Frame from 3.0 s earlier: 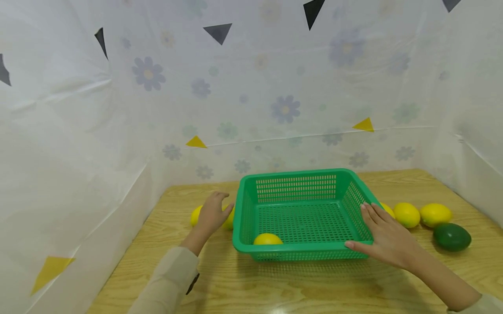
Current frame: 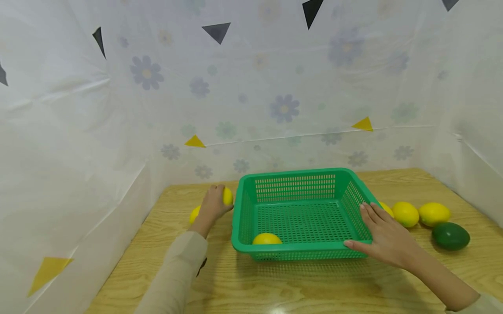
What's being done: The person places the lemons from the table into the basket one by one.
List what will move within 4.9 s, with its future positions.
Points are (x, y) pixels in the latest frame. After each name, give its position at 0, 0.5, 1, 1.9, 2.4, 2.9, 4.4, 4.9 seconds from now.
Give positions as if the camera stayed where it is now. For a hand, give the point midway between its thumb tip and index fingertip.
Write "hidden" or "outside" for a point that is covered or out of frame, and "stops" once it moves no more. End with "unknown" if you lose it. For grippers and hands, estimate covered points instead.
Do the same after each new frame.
yellow lemon: (226, 196) (225, 189) (229, 183) (249, 183) (257, 190) (263, 201) (268, 220) (265, 222)
left hand: (231, 197) (230, 190) (234, 183) (254, 183) (262, 190) (268, 201) (274, 223) (275, 212)

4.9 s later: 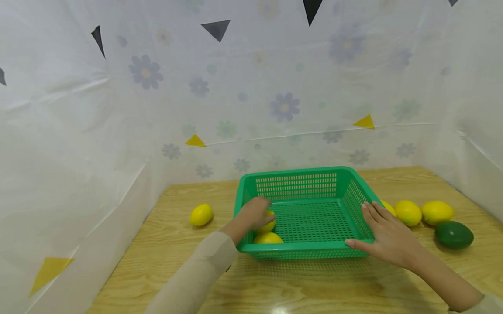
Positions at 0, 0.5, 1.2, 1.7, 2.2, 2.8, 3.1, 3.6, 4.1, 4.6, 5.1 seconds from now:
yellow lemon: (202, 215) (202, 215) (202, 215) (202, 215) (202, 215) (204, 213) (204, 212) (205, 212) (205, 211) (206, 206) (208, 199)
left hand: (276, 211) (266, 195) (243, 191) (224, 196) (215, 205) (208, 212) (206, 213) (205, 213) (206, 212) (208, 207) (210, 200)

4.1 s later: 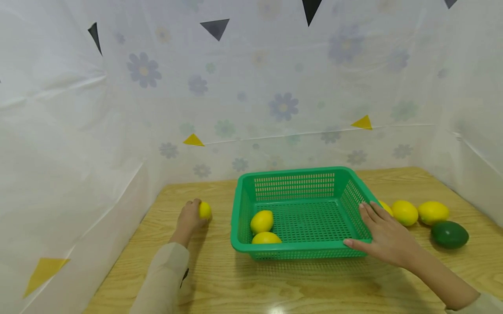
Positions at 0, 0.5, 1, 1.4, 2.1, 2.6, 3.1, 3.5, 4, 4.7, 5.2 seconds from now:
yellow lemon: (203, 211) (204, 206) (206, 199) (209, 196) (213, 189) (217, 183) (222, 181) (229, 179) (241, 180) (258, 186) (273, 197)
left hand: (204, 211) (206, 206) (208, 200) (210, 196) (215, 189) (218, 184) (226, 181) (233, 179) (243, 180) (261, 187) (276, 196)

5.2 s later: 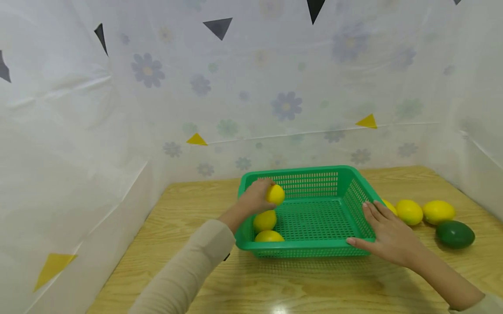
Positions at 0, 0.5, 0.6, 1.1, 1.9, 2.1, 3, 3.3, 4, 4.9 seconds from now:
yellow lemon: (275, 195) (290, 207) (292, 209) (301, 224) (302, 232) (293, 231) stops
left hand: (279, 195) (293, 207) (296, 210) (305, 224) (306, 230) (306, 222) (281, 206) (271, 205) (269, 214) unknown

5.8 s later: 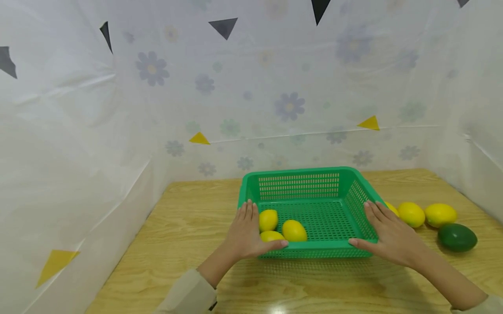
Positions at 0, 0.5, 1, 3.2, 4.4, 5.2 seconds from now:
yellow lemon: (391, 210) (391, 210) (391, 210) hidden (395, 193) (394, 182)
right hand: (362, 221) (378, 203) (396, 203) (378, 204) (395, 193) (394, 183)

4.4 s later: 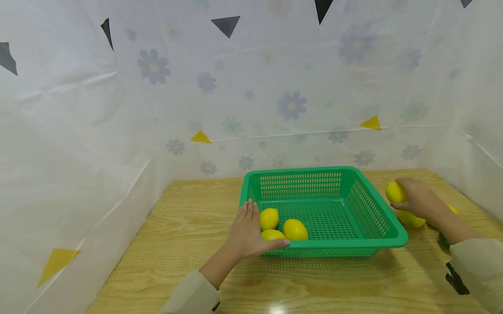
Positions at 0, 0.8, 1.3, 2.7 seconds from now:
yellow lemon: (396, 193) (396, 182) (393, 180) (367, 182)
right hand: (396, 193) (396, 183) (393, 180) (367, 184)

